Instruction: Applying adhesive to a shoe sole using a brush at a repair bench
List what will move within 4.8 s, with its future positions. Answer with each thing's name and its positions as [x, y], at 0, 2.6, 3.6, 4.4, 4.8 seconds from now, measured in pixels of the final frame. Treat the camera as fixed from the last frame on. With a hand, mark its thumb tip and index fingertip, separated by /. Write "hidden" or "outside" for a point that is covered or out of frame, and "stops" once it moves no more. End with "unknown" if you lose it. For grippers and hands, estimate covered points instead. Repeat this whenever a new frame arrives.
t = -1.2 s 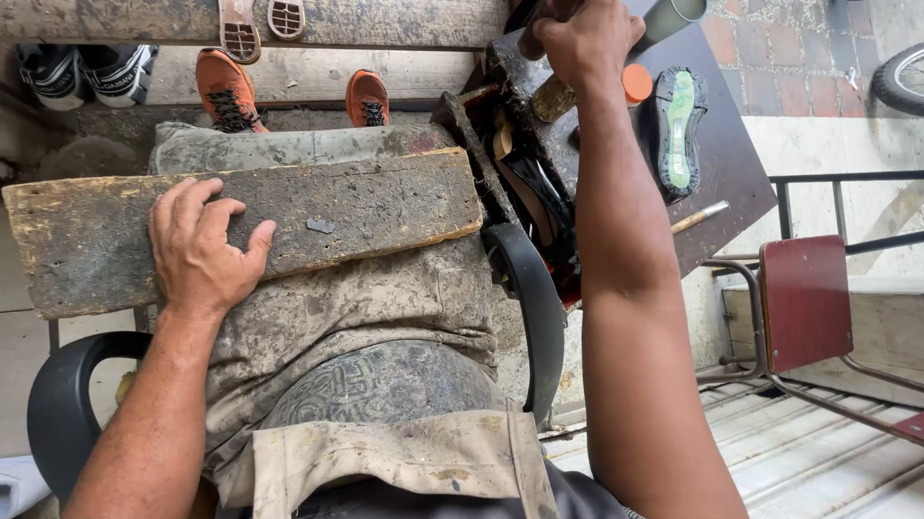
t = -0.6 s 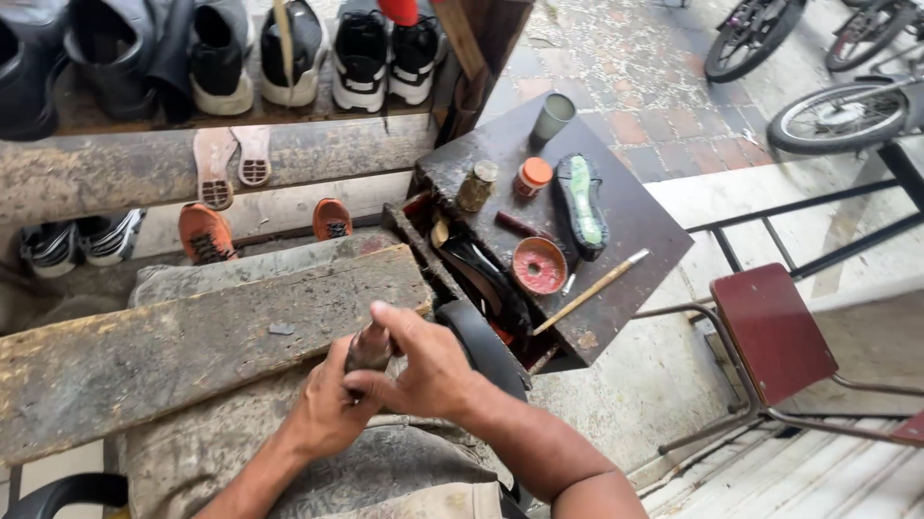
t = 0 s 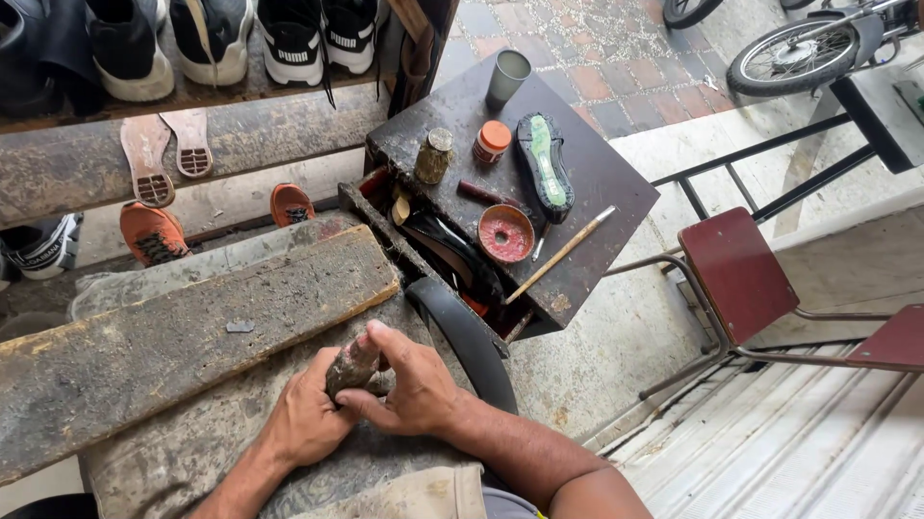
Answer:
dark glue-stained squeeze bottle: [352, 366] hidden [553, 244] [535, 228] [531, 228]
left hand: [361, 393]/[355, 361] [206, 333]/[177, 312] [204, 337]/[178, 317] [208, 343]/[182, 322] [209, 344]/[184, 327]

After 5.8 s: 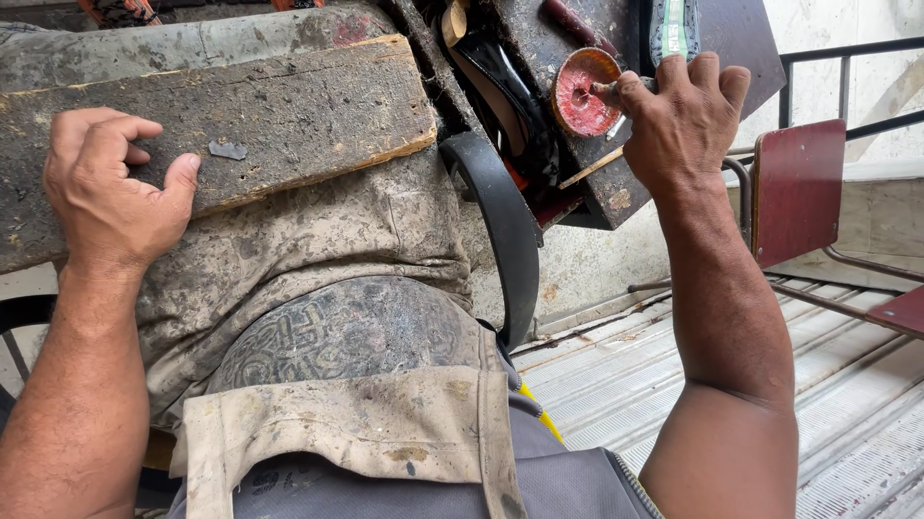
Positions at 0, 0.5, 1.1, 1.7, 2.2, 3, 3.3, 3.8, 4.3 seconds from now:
dark glue-stained squeeze bottle: [642, 91] [645, 89] [643, 92] [673, 132] [758, 38] [748, 39] stops
long wooden-handled brush: [593, 166] [593, 166] [593, 166] [593, 166] [593, 166] [680, 149] [647, 175] [569, 184] [461, 135]
right hand: [625, 88]/[628, 76] [644, 97]/[632, 77] [625, 92]/[631, 84] [649, 139]/[686, 105] [738, 31]/[785, 22] [653, 162]/[645, 145] [651, 172]/[643, 167] [576, 157]/[581, 167] [509, 122]/[528, 132]

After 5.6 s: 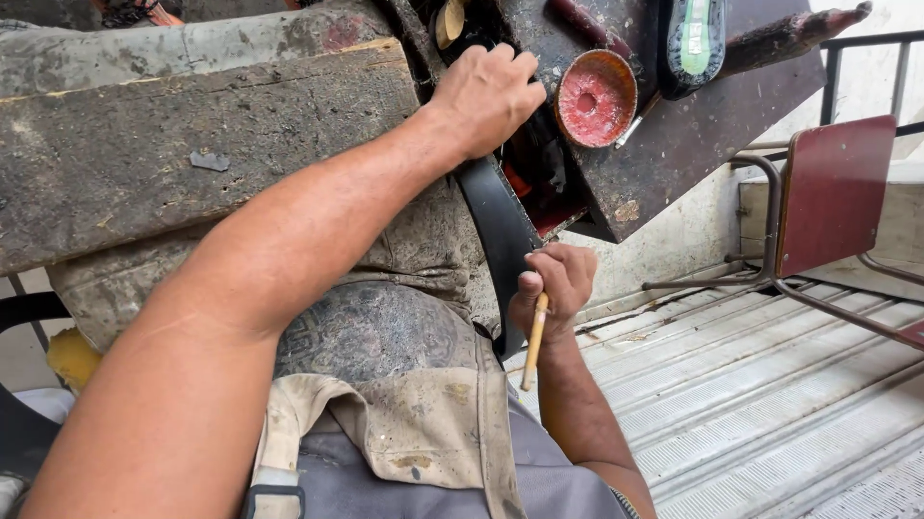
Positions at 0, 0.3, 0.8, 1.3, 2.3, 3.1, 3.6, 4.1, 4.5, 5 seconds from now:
long wooden-handled brush: [539, 324] [665, 295] [793, 312] [771, 264] [751, 154] [249, 363] [206, 295] [200, 238] [181, 229] [213, 241]
black shoe with green sole: [523, 123] [519, 128] [427, 141] [274, 262] [298, 248] [317, 229] [320, 231] [329, 228] [326, 228] [335, 223]
left hand: [525, 96]/[519, 104] [516, 94]/[505, 110] [386, 76]/[391, 72] [278, 226]/[261, 197] [238, 234]/[316, 200] [266, 228]/[333, 176] [285, 229]/[328, 174] [292, 230]/[333, 179] [287, 227]/[335, 192] [300, 225]/[337, 176]
right hand: [531, 277]/[528, 262] [616, 269]/[591, 252] [812, 283]/[752, 239] [715, 161]/[709, 168] [654, 112]/[681, 96] [453, 205]/[469, 179] [372, 153]/[398, 144] [382, 122]/[411, 120] [388, 110]/[408, 111] [365, 144]/[392, 147]

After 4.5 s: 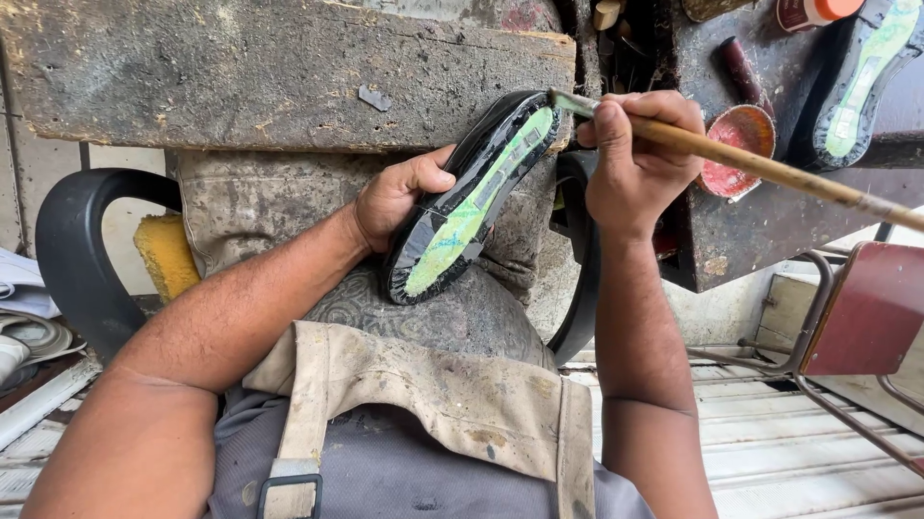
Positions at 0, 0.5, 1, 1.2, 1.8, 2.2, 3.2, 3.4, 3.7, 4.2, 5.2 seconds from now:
long wooden-handled brush: [739, 160] [726, 180] [738, 218] [743, 203] [720, 228] [900, 245] [846, 244] [846, 293] [673, 264] [667, 258] [644, 324]
left hand: [447, 185]/[492, 166] [447, 187]/[489, 152] [444, 186]/[485, 151] [444, 185]/[487, 155] [444, 184]/[486, 164] [444, 159]/[505, 151] [457, 162]/[503, 177] [464, 170]/[484, 160] [464, 165]/[480, 160] stops
right hand: [606, 107]/[626, 114] [568, 131]/[591, 141] [564, 144]/[578, 161] [580, 130]/[600, 139] [554, 155]/[568, 168] [816, 188]/[823, 192] [806, 179]/[793, 194] [816, 204]/[791, 212] [534, 232]/[567, 222] [519, 189]/[545, 192] [497, 202]/[511, 225]

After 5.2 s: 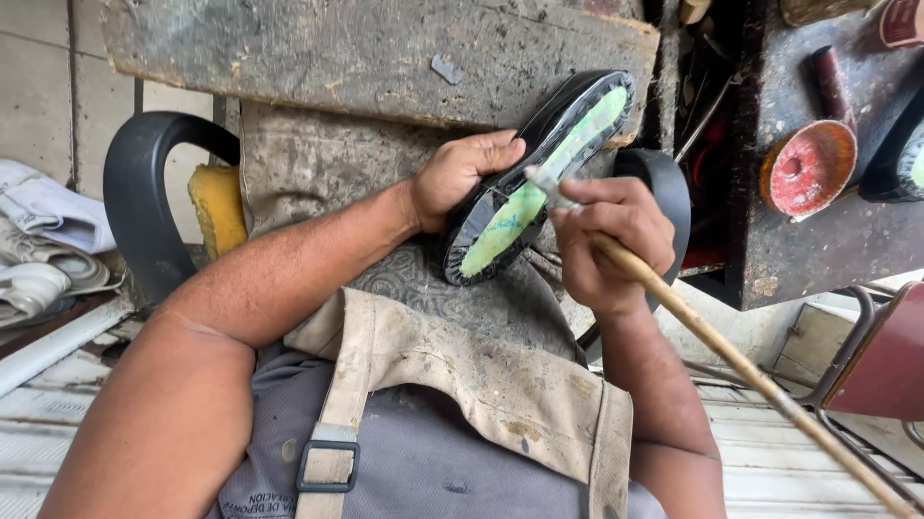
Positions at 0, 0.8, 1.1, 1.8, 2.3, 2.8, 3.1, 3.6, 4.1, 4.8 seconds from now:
long wooden-handled brush: [707, 334] [808, 260] [818, 230] [749, 264] outside outside outside outside [697, 358] [716, 343]
black shoe with green sole: [537, 177] [536, 176] [535, 178] [538, 181] [550, 179] [565, 175] [556, 187] stops
left hand: [524, 147]/[538, 147] [522, 150]/[543, 148] [519, 151]/[541, 147] [524, 154]/[541, 151] [514, 164]/[530, 173] [530, 165]/[575, 170] [527, 171]/[568, 176] [539, 157]/[565, 157] [527, 165]/[546, 167] [529, 168]/[541, 176]
right hand: [566, 189]/[577, 215] [635, 121]/[647, 142] [648, 108]/[662, 129] [562, 235]/[587, 241] [852, 184]/[875, 189] [845, 161]/[860, 164] [875, 156]/[878, 169] [887, 193]/[899, 194] [542, 277]/[570, 286] [554, 244]/[577, 258]

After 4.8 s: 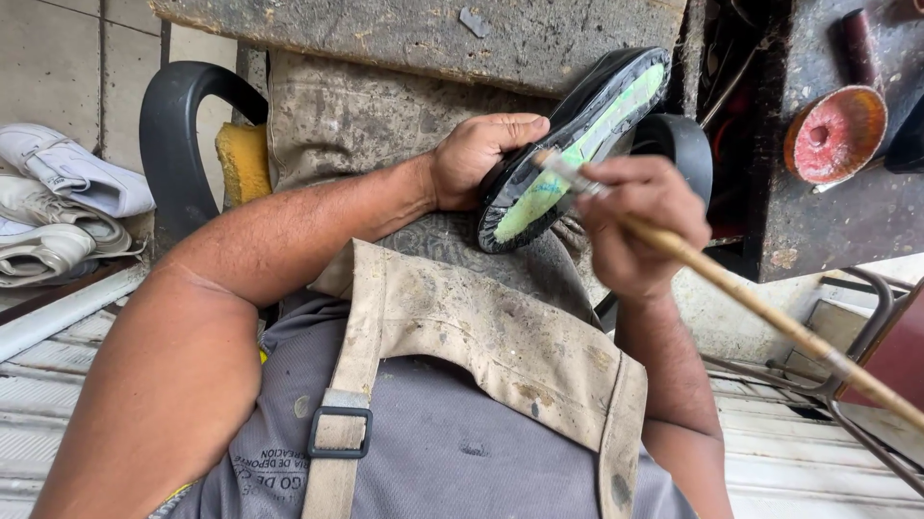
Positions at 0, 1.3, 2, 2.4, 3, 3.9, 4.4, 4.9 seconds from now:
long wooden-handled brush: [736, 288] [714, 333] [741, 301] [781, 164] [676, 247] [748, 214] [842, 299] outside
black shoe with green sole: [575, 150] [573, 152] [570, 155] [572, 152] [573, 150] [572, 150] [570, 149] [586, 68]
left hand: [550, 130]/[562, 139] [553, 131]/[556, 148] [545, 133]/[550, 147] [539, 134]/[543, 148] [543, 129]/[543, 149] [543, 130]/[544, 157] [547, 116]/[555, 148] [453, 70]/[571, 54]
right hand: [576, 196]/[599, 210] [553, 217]/[566, 234] [590, 176]/[622, 189] [632, 129]/[668, 139] [534, 218]/[559, 221] [627, 149]/[648, 166] [646, 216]/[654, 224] [871, 150]/[892, 147]

